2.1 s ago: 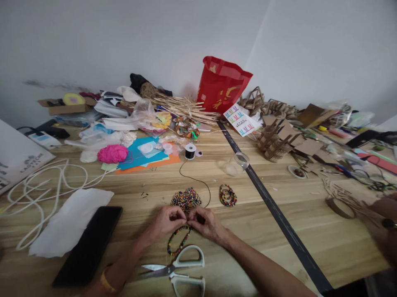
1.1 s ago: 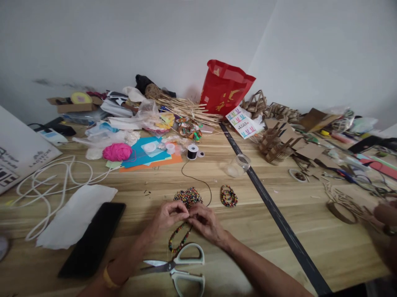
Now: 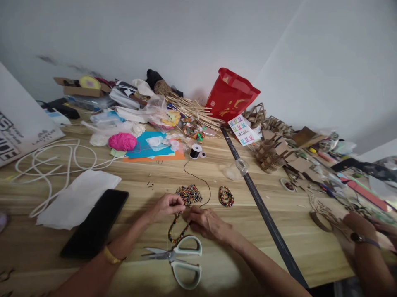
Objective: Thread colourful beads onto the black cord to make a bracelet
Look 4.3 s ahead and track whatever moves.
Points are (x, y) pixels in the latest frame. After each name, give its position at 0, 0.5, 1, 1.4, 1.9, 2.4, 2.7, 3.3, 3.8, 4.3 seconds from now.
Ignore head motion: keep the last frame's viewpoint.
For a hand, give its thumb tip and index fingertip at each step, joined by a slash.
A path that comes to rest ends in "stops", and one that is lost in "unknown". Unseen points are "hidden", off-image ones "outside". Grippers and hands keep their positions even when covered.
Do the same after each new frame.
black cord strung with colourful beads: (176, 232) (174, 231) (178, 214) (183, 205) (183, 207) (182, 217) (186, 214) stops
left hand: (185, 209)/(182, 211) (177, 199)/(175, 202) (172, 190)/(170, 194) (164, 181)/(164, 184) (167, 184)/(165, 186) (186, 201)/(184, 203) (193, 214)/(188, 213) stops
right hand: (191, 224)/(188, 225) (191, 225)/(189, 227) (203, 222)/(202, 226) (207, 219)/(206, 223) (207, 219)/(206, 222) (195, 217)/(195, 219) (190, 211)/(191, 212) (197, 204)/(196, 198) (192, 210)/(190, 213) (191, 211)/(190, 212)

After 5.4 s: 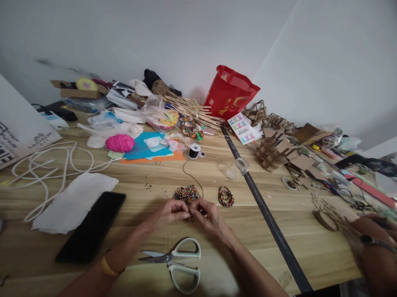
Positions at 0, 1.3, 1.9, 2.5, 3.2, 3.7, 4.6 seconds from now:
black cord strung with colourful beads: (188, 218) (180, 220) (180, 219) (185, 199) (184, 197) (186, 211) (188, 222)
left hand: (191, 217)/(188, 218) (189, 214)/(185, 215) (185, 204)/(183, 206) (169, 186)/(166, 187) (164, 183)/(161, 184) (181, 196)/(178, 200) (191, 221)/(188, 227)
right hand: (190, 211)/(191, 214) (190, 215)/(192, 216) (195, 211)/(194, 213) (210, 206)/(207, 209) (210, 204)/(209, 207) (201, 214)/(199, 216) (190, 222)/(191, 222)

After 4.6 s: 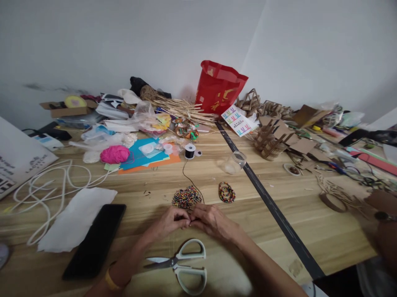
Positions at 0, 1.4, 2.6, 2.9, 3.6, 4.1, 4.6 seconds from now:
black cord strung with colourful beads: (189, 224) (184, 219) (184, 214) (188, 215) (192, 219) (192, 212) (192, 213)
left hand: (191, 223)/(189, 229) (190, 212)/(186, 217) (188, 215)/(182, 213) (190, 217)/(184, 218) (190, 215)/(192, 221) (187, 212)/(187, 217) (189, 214)/(188, 220)
right hand: (190, 224)/(192, 223) (190, 213)/(191, 217) (188, 218)/(187, 221) (191, 210)/(188, 211) (192, 215)/(190, 215) (193, 207)/(194, 211) (193, 209)/(196, 212)

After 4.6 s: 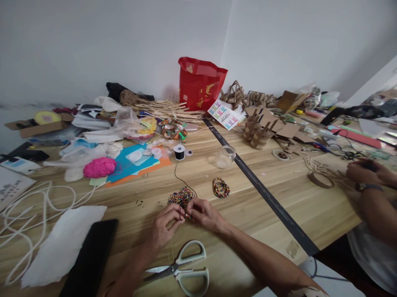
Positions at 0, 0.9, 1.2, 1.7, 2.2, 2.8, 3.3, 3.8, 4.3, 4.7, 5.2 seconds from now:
black cord strung with colourful beads: (186, 216) (180, 217) (180, 217) (181, 223) (182, 227) (182, 226) (182, 220) (177, 221) (181, 217) stops
right hand: (187, 212)/(190, 215) (186, 224)/(181, 223) (185, 225)/(180, 223) (185, 226)/(180, 224) (184, 227)/(182, 227) (185, 224)/(185, 227) (186, 221)/(186, 223) (186, 221)/(185, 222) (186, 217)/(182, 216) (184, 217)/(184, 219) (181, 220)/(183, 219)

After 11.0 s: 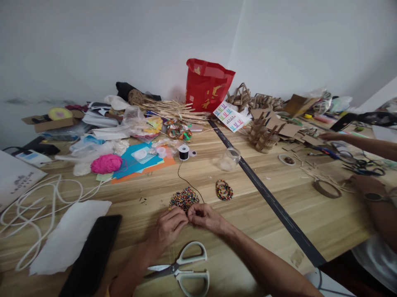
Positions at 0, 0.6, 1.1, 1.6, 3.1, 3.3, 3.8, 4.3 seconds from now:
left hand: (186, 220)/(188, 226) (186, 219)/(183, 221) (184, 217)/(181, 218) (183, 214)/(182, 218) (181, 212)/(183, 219) (181, 212)/(183, 220) (182, 213)/(181, 218) (185, 218)/(187, 215)
right hand: (187, 219)/(191, 222) (191, 213)/(191, 215) (189, 216)/(186, 212) (189, 216)/(187, 220) (190, 217)/(190, 223) (191, 221)/(189, 226) (191, 215)/(187, 216) (190, 216)/(188, 219)

